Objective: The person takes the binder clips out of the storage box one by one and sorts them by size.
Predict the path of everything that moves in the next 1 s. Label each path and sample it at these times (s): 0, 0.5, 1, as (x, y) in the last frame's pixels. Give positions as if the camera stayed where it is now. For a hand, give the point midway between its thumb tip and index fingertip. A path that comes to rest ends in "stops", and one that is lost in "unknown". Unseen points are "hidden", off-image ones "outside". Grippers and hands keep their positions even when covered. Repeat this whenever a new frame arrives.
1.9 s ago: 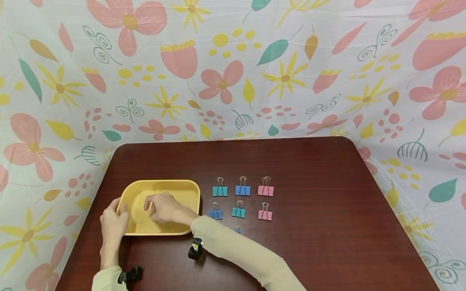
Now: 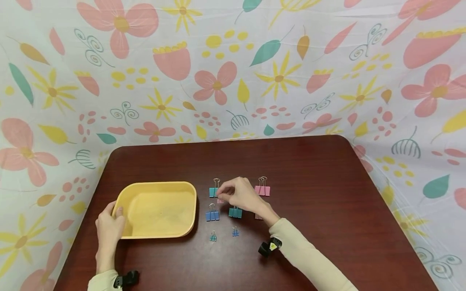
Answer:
small pink binder clip: (220, 201) (242, 205) (255, 227)
right hand: (225, 196) (248, 202) (263, 222)

